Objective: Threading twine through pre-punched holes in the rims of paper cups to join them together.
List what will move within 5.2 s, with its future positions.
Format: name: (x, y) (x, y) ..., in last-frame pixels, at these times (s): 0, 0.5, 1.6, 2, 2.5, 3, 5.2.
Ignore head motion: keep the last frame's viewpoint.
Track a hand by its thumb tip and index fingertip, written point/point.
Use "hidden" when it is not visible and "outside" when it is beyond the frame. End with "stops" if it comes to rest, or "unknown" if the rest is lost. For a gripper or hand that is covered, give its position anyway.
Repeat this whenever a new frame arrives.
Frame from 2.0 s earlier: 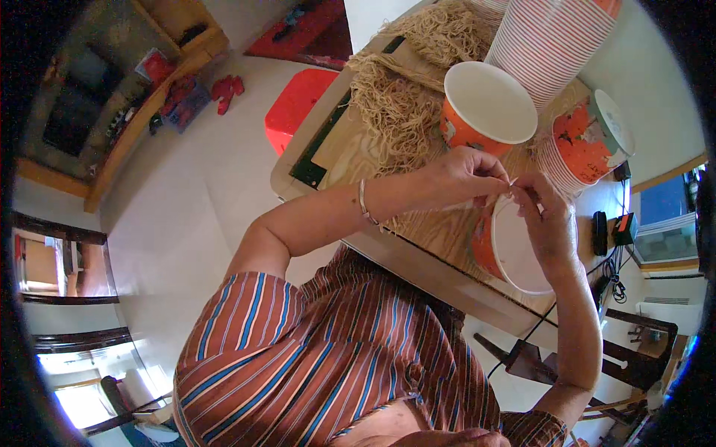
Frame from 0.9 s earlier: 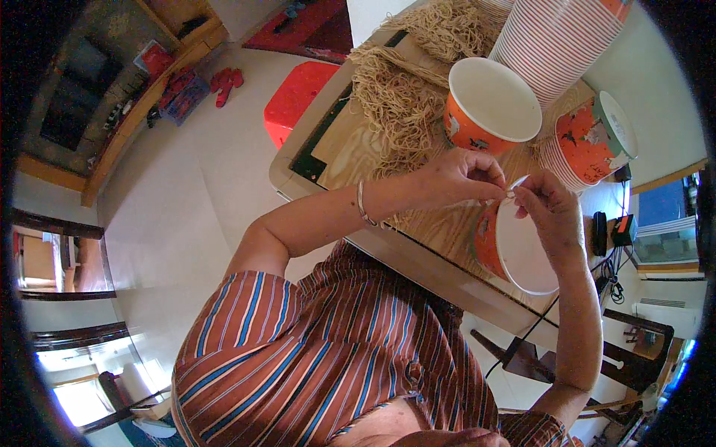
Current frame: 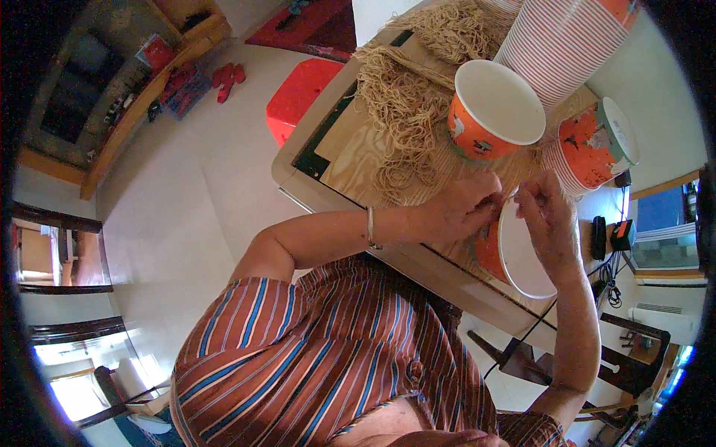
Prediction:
orange paper cup with white interior: (517, 244) (519, 244) (523, 246) (524, 249) (521, 249) (520, 250) (569, 247)
strand of tan twine: (510, 197) (509, 201) (520, 213) (523, 211) (519, 209) (519, 211) (566, 230)
left hand: (493, 209)/(493, 198) (495, 211)/(497, 202) (502, 220)/(501, 215) (502, 225)/(505, 219) (482, 199)/(488, 197) (495, 213)/(501, 204) (542, 260)/(550, 245)
right hand: (524, 195)/(530, 193) (520, 200)/(525, 195) (539, 216)/(541, 219) (544, 213)/(546, 217) (545, 217)/(551, 221) (543, 221)/(547, 224) (579, 204)/(569, 215)

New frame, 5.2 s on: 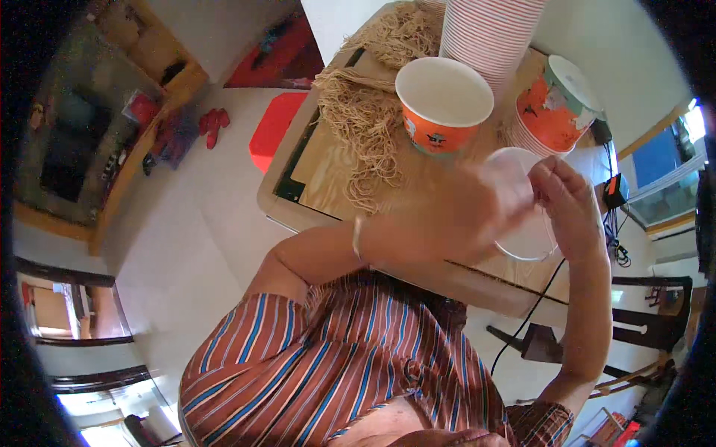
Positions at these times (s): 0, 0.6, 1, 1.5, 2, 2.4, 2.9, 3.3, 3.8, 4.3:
orange paper cup with white interior: (524, 218) (524, 218) (519, 206) (497, 199) (504, 200) stops
strand of tan twine: (533, 199) (486, 156) (490, 144) (504, 192) (498, 168) (487, 164) stops
left hand: (515, 235)/(519, 218) (497, 142)/(499, 146) (482, 116)/(485, 117) (498, 165)/(504, 157) (493, 172)/(493, 162) (470, 162)/(471, 154) (478, 175)/(474, 164) (476, 174)/(474, 162) (485, 152)/(478, 148) (489, 164)/(475, 163)
right hand: (540, 169)/(533, 183) (600, 167)/(593, 205) (505, 245)/(513, 222) (510, 257)/(509, 246) (495, 172)/(493, 143) (500, 175)/(500, 182) (482, 174)/(484, 149) (489, 177)/(494, 179) (500, 178)/(501, 180) (495, 176)/(494, 177)

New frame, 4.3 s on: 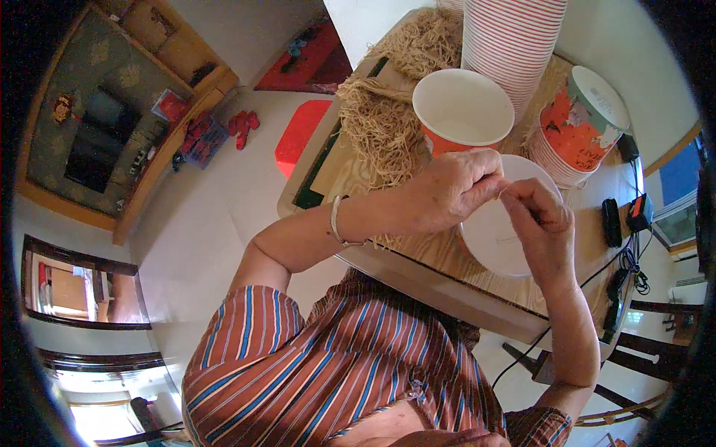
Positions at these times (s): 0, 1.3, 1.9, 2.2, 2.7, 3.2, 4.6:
orange paper cup with white interior: (506, 219) (506, 219) (506, 219) (506, 219) (506, 219) (506, 219) (523, 237)
strand of tan twine: (502, 190) (498, 202) (496, 219) (497, 223) (492, 221) (569, 248) (568, 246)
left hand: (503, 187)/(489, 185) (485, 206)/(487, 197) (478, 224)/(492, 215) (472, 227)/(489, 217) (465, 228)/(485, 217) (451, 208)/(463, 199) (459, 226)/(466, 210)
right hand: (509, 199)/(508, 199) (504, 207)/(506, 212) (500, 224)/(498, 234) (501, 228)/(500, 238) (495, 227)/(496, 230) (490, 228)/(488, 234) (483, 227)/(481, 230)

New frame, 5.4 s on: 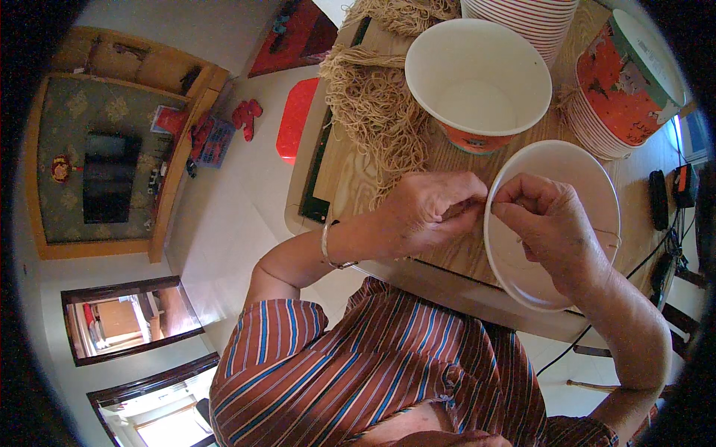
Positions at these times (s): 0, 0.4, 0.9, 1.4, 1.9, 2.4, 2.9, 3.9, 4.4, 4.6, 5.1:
strand of tan twine: (604, 231) (607, 233) (507, 220) (504, 213) (503, 214) (498, 215) (494, 214) (601, 235) stops
left hand: (477, 214)/(480, 202) (465, 196)/(471, 182) (503, 223)/(503, 203) (492, 214)/(492, 208) (486, 225)/(497, 214) (464, 205)/(472, 193) (466, 222)/(474, 202) stops
right hand: (498, 211)/(494, 211) (509, 211)/(507, 212) (511, 228)/(512, 226) (510, 222)/(514, 222) (514, 222)/(514, 220) (509, 213)/(510, 222) (506, 213)/(506, 222) (499, 211)/(498, 218) stops

